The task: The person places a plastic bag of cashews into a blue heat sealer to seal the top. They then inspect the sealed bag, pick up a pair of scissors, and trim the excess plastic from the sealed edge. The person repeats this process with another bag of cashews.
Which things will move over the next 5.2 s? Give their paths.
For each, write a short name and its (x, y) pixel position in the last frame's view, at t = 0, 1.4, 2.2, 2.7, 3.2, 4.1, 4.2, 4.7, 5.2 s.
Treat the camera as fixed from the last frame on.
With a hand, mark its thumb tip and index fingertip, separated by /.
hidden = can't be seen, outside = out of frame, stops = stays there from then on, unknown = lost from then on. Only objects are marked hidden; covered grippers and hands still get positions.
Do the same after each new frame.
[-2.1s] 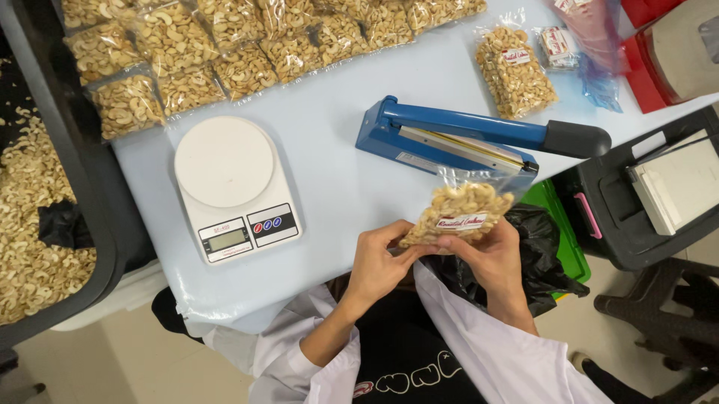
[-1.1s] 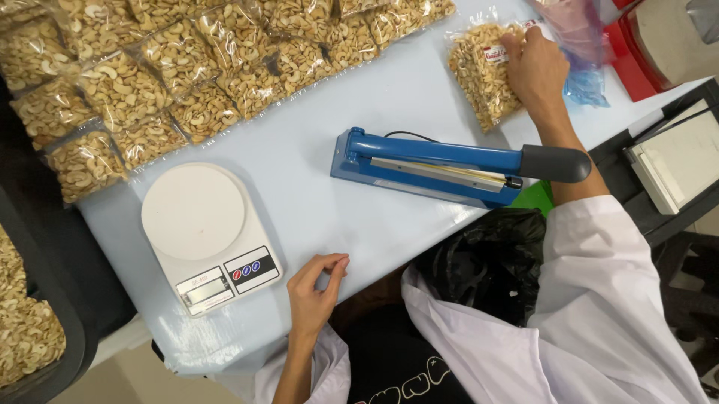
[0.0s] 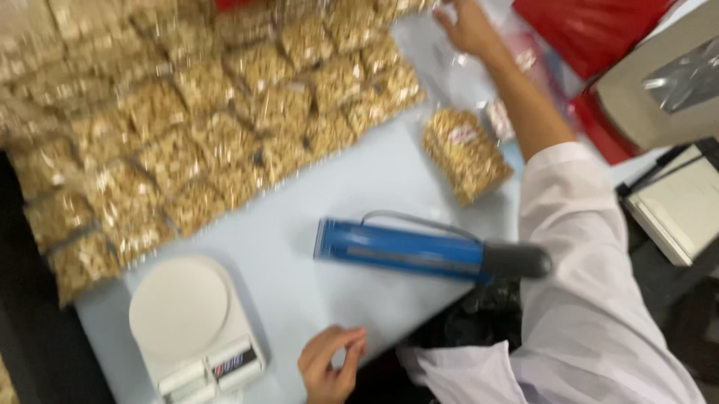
labeled clear bag of cashews: hidden (450, 330) (444, 373) (448, 363) (464, 325) (427, 317) stops
left hand: (356, 336)/(356, 333) (455, 349)/(428, 310) (443, 381)/(434, 351) (436, 371)/(438, 354) (479, 346)/(452, 299) (444, 329)/(424, 290) (446, 329)/(426, 290) (438, 336)/(387, 282) (437, 336)/(390, 282)

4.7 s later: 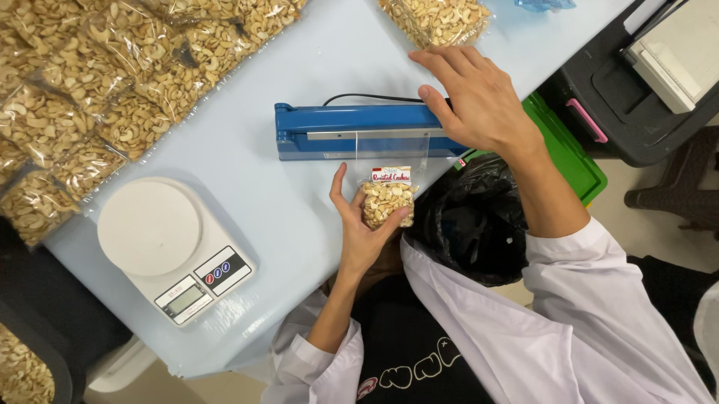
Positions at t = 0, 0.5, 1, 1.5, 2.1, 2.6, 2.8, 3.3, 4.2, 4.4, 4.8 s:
labeled clear bag of cashews: (389, 191) (389, 190) (390, 189) (388, 187) (393, 182) (394, 183) (393, 183) (395, 187) (389, 234) (390, 243) (388, 256)
left hand: (404, 209)/(346, 164) (403, 209)/(349, 163) (404, 209)/(353, 163) (405, 207)/(352, 160) (410, 204)/(356, 155) (411, 206)/(357, 155) (411, 206)/(356, 155) (412, 210)/(358, 158) (404, 263)/(369, 222) (401, 269)/(373, 231) (398, 273)/(381, 239)
right hand: (424, 90)/(418, 55) (425, 89)/(419, 77) (426, 90)/(422, 78) (565, 19)/(533, 20) (439, 120)/(439, 110) (434, 125)/(439, 117) (432, 126)/(438, 117) (434, 130)/(433, 113) (435, 194)/(430, 181) (438, 208)/(428, 178) (412, 229)/(405, 207)

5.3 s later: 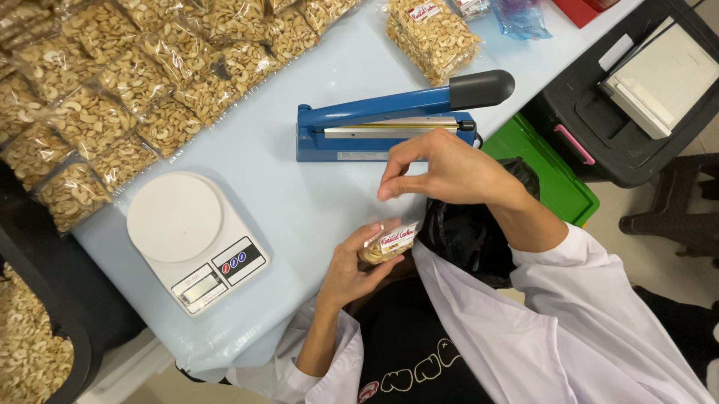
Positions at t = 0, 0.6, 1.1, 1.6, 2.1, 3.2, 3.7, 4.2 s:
labeled clear bag of cashews: (389, 238) (371, 232) (370, 234) (369, 226) (379, 222) (399, 217) (395, 218) (408, 225)
left hand: (400, 259)/(380, 220) (384, 258)/(349, 223) (383, 259)/(348, 224) (382, 253)/(332, 205) (394, 248)/(338, 199) (417, 240)/(360, 193) (414, 240)/(357, 195) (413, 248)/(392, 217)
right hand: (387, 192)/(387, 186) (406, 176)/(402, 176) (417, 185)/(405, 163) (479, 145)/(474, 134) (491, 144)/(490, 125) (478, 140)/(476, 137) (485, 130)/(475, 134) (490, 156)/(476, 161)

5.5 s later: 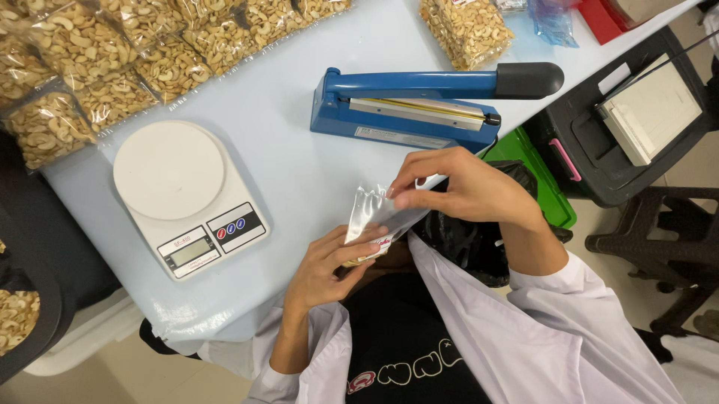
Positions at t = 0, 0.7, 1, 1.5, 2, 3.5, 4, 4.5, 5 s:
labeled clear bag of cashews: (371, 233) (367, 235) (366, 239) (378, 242) (376, 211) (387, 187) (390, 195) (395, 227) (392, 253)
left hand: (373, 259)/(379, 242) (372, 262)/(368, 240) (371, 263)/(364, 240) (382, 263)/(361, 203) (376, 196)/(382, 192) (385, 160)/(393, 156) (392, 177)/(399, 170) (403, 202)/(411, 200) (405, 222)/(412, 220)
right hand: (400, 200)/(395, 195) (414, 198)/(408, 192) (416, 198)/(413, 194) (397, 204)/(398, 195) (384, 191)/(380, 183) (432, 153)/(432, 151) (398, 171)/(398, 163) (410, 197)/(403, 185) (417, 206)/(408, 203)

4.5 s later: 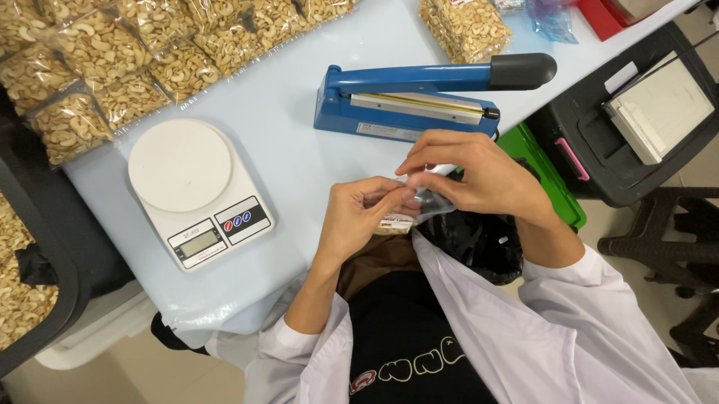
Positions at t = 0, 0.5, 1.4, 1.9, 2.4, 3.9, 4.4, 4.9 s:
labeled clear bag of cashews: (399, 214) (397, 240) (413, 281) (388, 231) (373, 209) (453, 206) (442, 212) (428, 197)
left hand: (406, 190)/(414, 189) (408, 210)/(415, 209) (424, 258)/(426, 259) (376, 220)/(387, 219) (370, 194)/(375, 187) (451, 190)/(451, 186) (438, 196)/(438, 194) (418, 181)/(419, 179)
right hand: (412, 184)/(405, 172) (419, 193)/(410, 189) (528, 166)/(518, 152) (486, 228)/(484, 219) (457, 206)/(455, 180) (463, 176)/(470, 171) (476, 179)/(453, 181) (458, 150)/(458, 159)

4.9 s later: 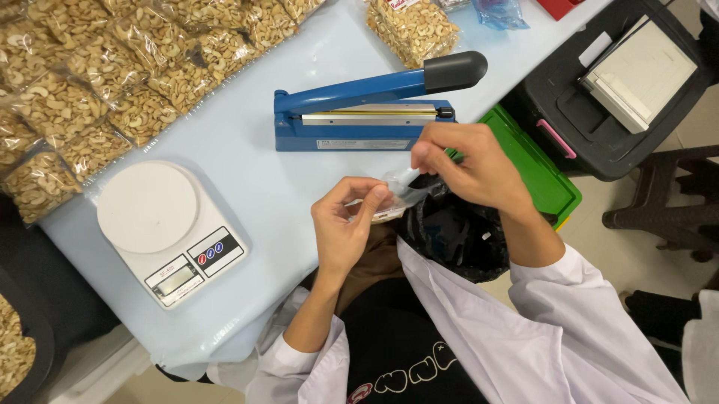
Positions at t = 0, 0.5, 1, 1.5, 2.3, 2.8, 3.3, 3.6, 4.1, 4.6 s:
labeled clear bag of cashews: (391, 202) (387, 186) (410, 207) (382, 218) (353, 201) (394, 221) (379, 205) stops
left hand: (381, 187)/(382, 185) (365, 167)/(368, 164) (389, 171)/(388, 165) (383, 224)/(373, 204) (353, 231)/(341, 204) (376, 231)/(370, 215) (383, 212)/(373, 205) (386, 215)/(378, 198) (377, 204)/(371, 195) (382, 218)/(368, 198)
right hand: (409, 153)/(413, 161) (413, 163)/(412, 160) (428, 201)/(426, 201) (407, 201)/(396, 199) (366, 231)/(368, 214) (392, 229)/(387, 203) (394, 217)/(387, 201) (393, 216)/(399, 209) (384, 228)/(379, 216) (385, 233)/(380, 220)

